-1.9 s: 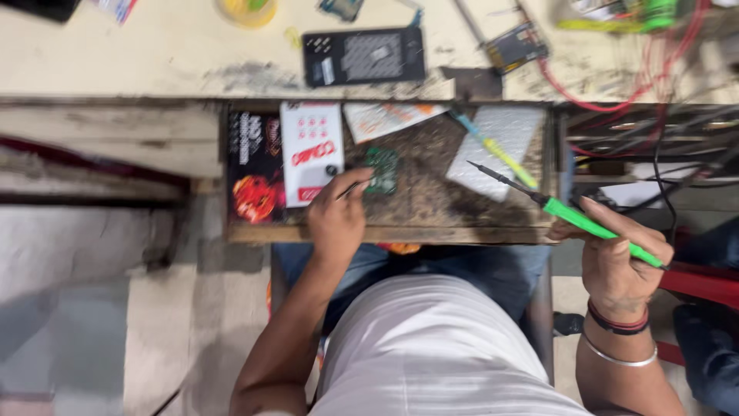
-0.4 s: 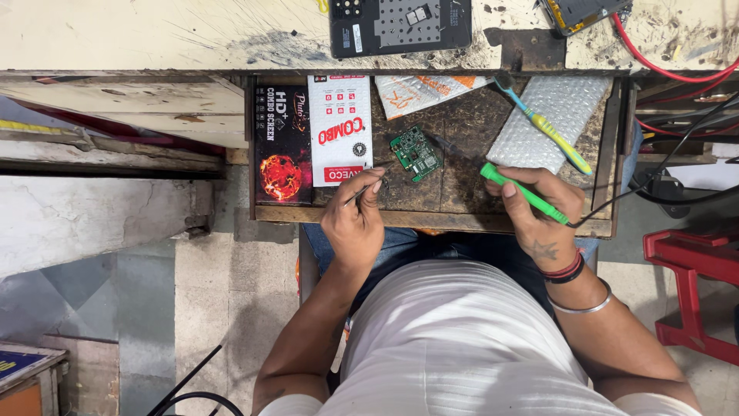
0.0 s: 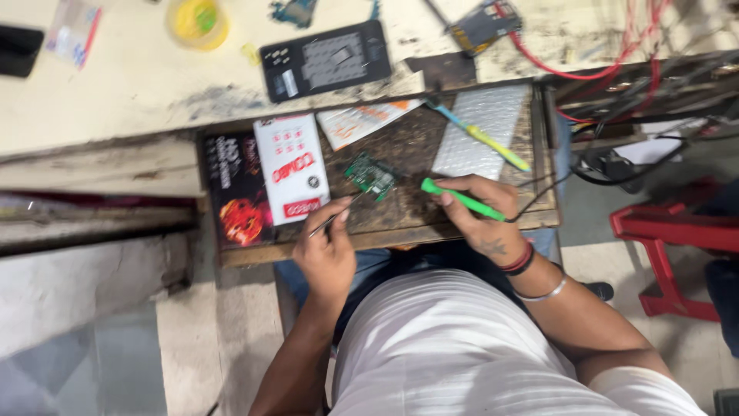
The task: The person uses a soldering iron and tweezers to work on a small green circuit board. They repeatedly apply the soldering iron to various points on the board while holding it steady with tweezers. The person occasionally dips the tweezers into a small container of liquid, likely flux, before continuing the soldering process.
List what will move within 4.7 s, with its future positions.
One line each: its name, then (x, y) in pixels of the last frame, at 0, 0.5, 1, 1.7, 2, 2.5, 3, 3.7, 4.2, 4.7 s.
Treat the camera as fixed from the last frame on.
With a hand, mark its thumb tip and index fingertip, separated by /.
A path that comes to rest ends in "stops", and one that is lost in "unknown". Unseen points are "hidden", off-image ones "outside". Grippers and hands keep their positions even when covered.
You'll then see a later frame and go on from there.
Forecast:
green soldering iron: (450, 195) (463, 189) (488, 199) (488, 202) (480, 198) (480, 199) (474, 200) stops
metal tweezers: (335, 215) (340, 216) (326, 202) (333, 202) (332, 202) (336, 202) stops
left hand: (341, 210)/(338, 205) (348, 210)/(343, 207) (338, 190)/(336, 188) (346, 190)/(341, 187) (344, 191)/(341, 188) (348, 192)/(344, 188) (354, 195)/(351, 190) stops
right hand: (443, 194)/(440, 186) (454, 189)/(451, 181) (476, 190)/(481, 193) (473, 191)/(482, 197) (468, 190)/(475, 195) (466, 192)/(464, 184) (455, 198)/(458, 187) (454, 196)/(456, 188) stops

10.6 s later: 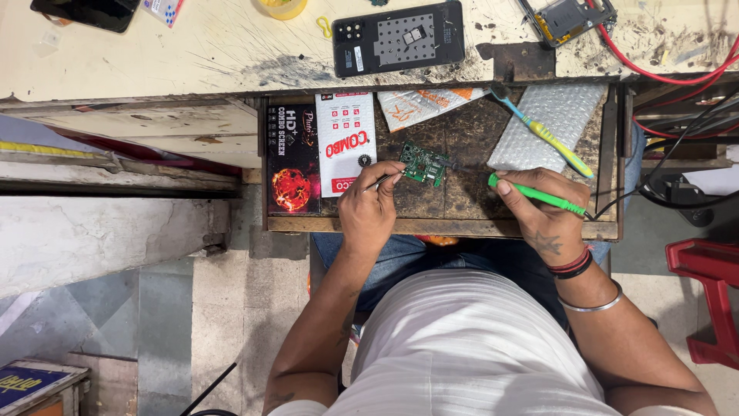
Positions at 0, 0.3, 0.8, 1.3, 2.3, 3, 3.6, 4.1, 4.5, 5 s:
green soldering iron: (518, 188) (518, 189) (518, 191) (527, 192) (517, 193) (517, 194) (532, 192) (523, 172) (513, 207) (508, 202)
right hand: (499, 183)/(501, 177) (499, 184)/(502, 179) (499, 185)/(502, 178) (508, 185)/(511, 177) (497, 188)/(501, 179) (499, 189)/(501, 182) (515, 184)/(521, 176) (507, 173)/(511, 166) (497, 194)/(499, 189) (490, 193)/(491, 185)

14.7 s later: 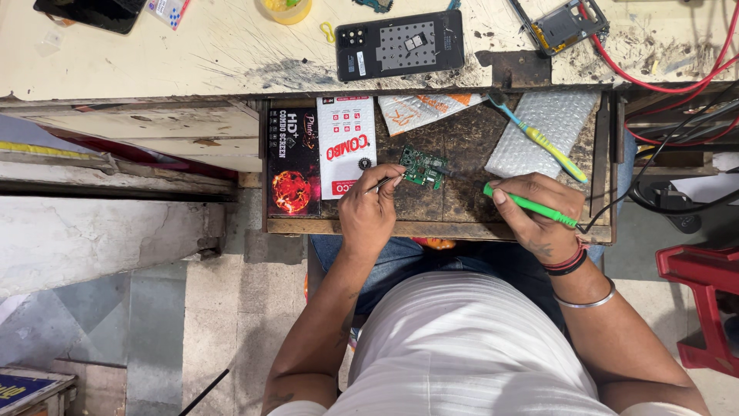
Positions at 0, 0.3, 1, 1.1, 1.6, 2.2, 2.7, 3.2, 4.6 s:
green soldering iron: (513, 199) (526, 198) (527, 197) (525, 196) (530, 197) (524, 192) (516, 183) (510, 181) (506, 197)
right hand: (497, 189)/(497, 185) (510, 185)/(512, 185) (512, 183)/(514, 185) (510, 181)/(511, 183) (516, 181)/(519, 184) (508, 179)/(512, 179) (498, 176)/(502, 166) (491, 180)/(496, 167) (490, 189)/(489, 181)

